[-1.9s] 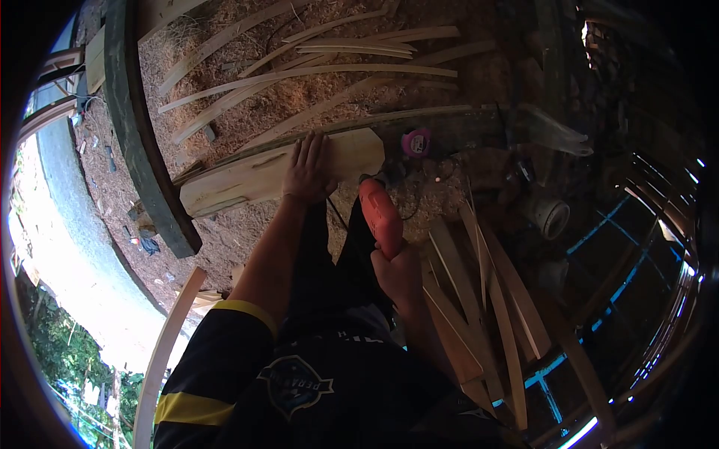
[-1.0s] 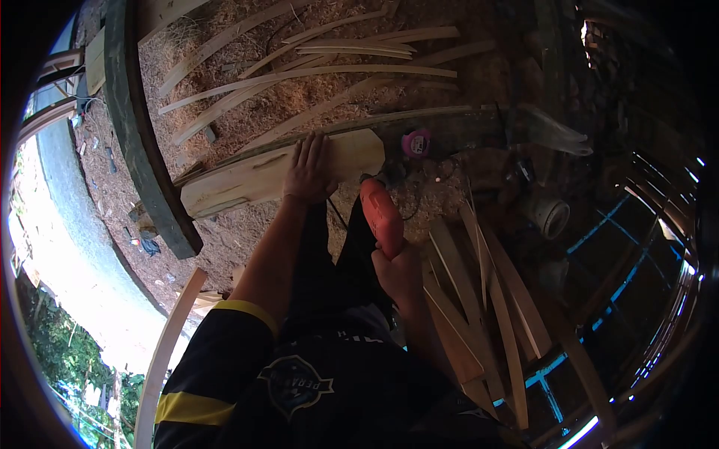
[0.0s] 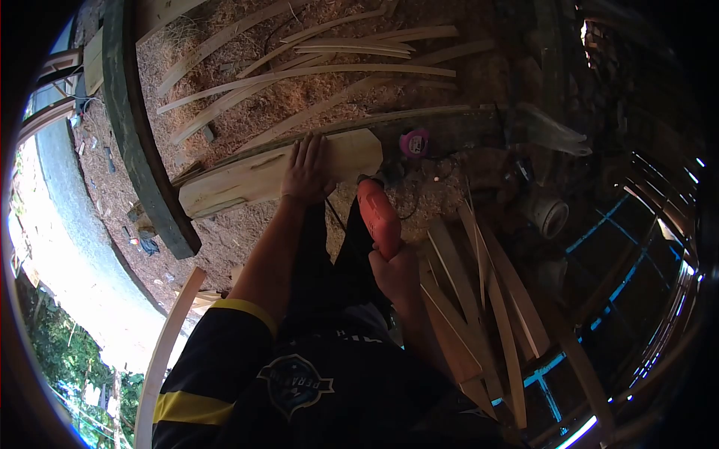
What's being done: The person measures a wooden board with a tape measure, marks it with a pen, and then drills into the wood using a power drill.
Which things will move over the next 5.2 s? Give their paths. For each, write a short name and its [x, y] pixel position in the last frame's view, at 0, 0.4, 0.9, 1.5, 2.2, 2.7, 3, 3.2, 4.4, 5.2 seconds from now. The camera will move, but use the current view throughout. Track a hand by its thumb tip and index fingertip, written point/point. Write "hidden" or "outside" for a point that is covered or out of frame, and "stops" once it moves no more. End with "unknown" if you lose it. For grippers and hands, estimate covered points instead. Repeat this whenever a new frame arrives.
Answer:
black power cord with plug: [336, 217] [336, 217] [336, 217] [345, 227] [343, 225] [335, 235] [334, 235] hidden hidden [333, 252]
left hand: [335, 177]/[322, 137] [334, 177]/[321, 137] [330, 185]/[320, 137] [358, 213]/[389, 186] [355, 220]/[372, 192] [341, 229]/[360, 208] [336, 233]/[359, 209] [335, 235]/[359, 210] [330, 237]/[358, 212] [330, 238]/[357, 215]

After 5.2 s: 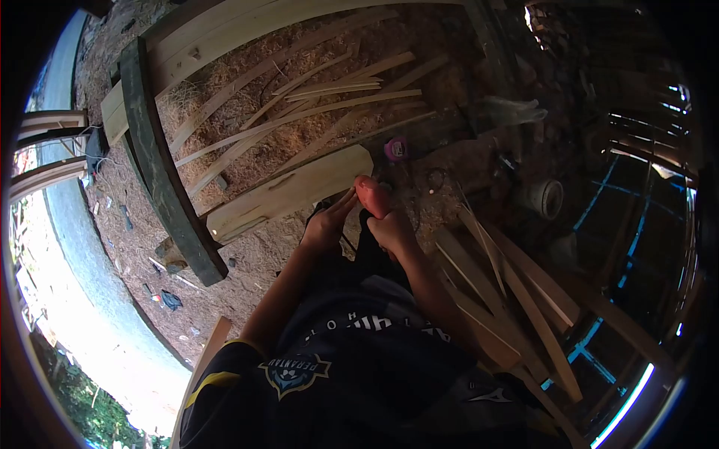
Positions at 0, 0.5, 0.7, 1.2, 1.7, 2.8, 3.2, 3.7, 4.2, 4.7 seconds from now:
orange power drill: [373, 196] [375, 199] [377, 199] [372, 207] [404, 265] [463, 312] [517, 269] [534, 231] [500, 208] [446, 188]
black power cord with plug: [346, 236] [345, 232] [345, 230] [344, 227] [330, 276] [381, 320] [425, 288] [474, 277] [456, 245] [395, 179]
left hand: [341, 220]/[358, 193] [345, 221]/[365, 200] [344, 218]/[367, 199] [340, 227]/[361, 207] [319, 245]/[325, 236] [393, 305]/[386, 300] [422, 292]/[418, 283] [471, 280]/[469, 276] [456, 244]/[453, 242] [395, 151]/[387, 154]
right hand: [370, 222]/[377, 223] [372, 221]/[376, 229] [375, 224]/[378, 229] [367, 230]/[374, 229] [393, 287]/[393, 284] [449, 324]/[443, 328] [504, 279]/[500, 277] [524, 244]/[521, 241] [490, 221]/[488, 218] [436, 199]/[436, 196]

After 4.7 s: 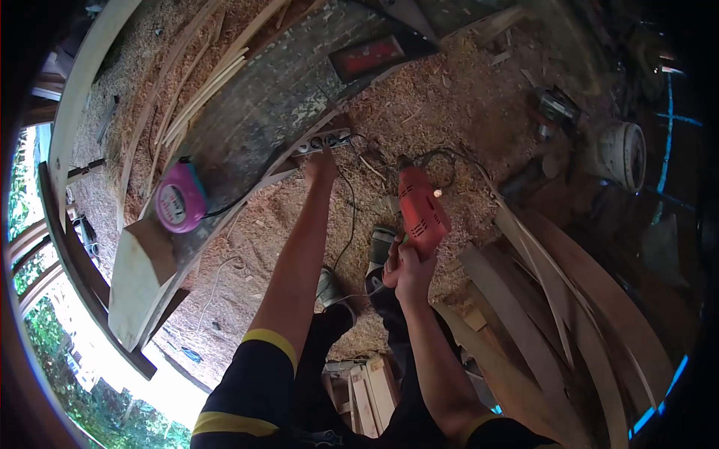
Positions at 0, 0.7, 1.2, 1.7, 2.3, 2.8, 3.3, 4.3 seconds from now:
orange power drill: [421, 209] [433, 191] [448, 188] [447, 205] [470, 306] outside hidden [100, 392]
black power cord with plug: [348, 196] [348, 195] [346, 192] [345, 188] [361, 348] [313, 400] [250, 366] [207, 330]
left hand: [331, 150]/[324, 157] [318, 148]/[320, 160] [321, 146]/[318, 152] [322, 145]/[317, 150] [363, 397]/[361, 372] outside [191, 424]/[194, 421] [123, 299]/[90, 262]
right hand: [400, 245]/[399, 237] [415, 224]/[412, 212] [429, 221]/[428, 208] [430, 240]/[425, 226] [443, 355]/[433, 336] outside unknown

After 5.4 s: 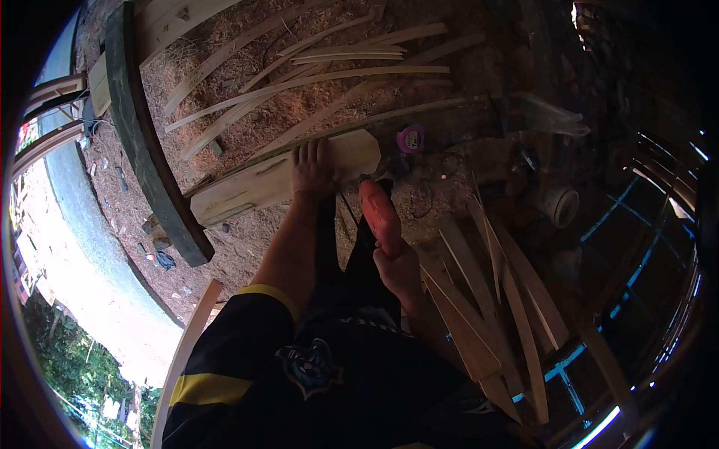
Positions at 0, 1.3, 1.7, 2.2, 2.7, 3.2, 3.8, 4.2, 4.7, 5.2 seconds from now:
orange power drill: [381, 216] [378, 209] stops
right hand: [377, 251]/[380, 242] [376, 239]/[380, 240] [375, 242]/[381, 237] [367, 238]/[374, 238] [370, 239]/[374, 235] [366, 238]/[373, 234] [362, 236]/[368, 231] [365, 236]/[371, 231] stops

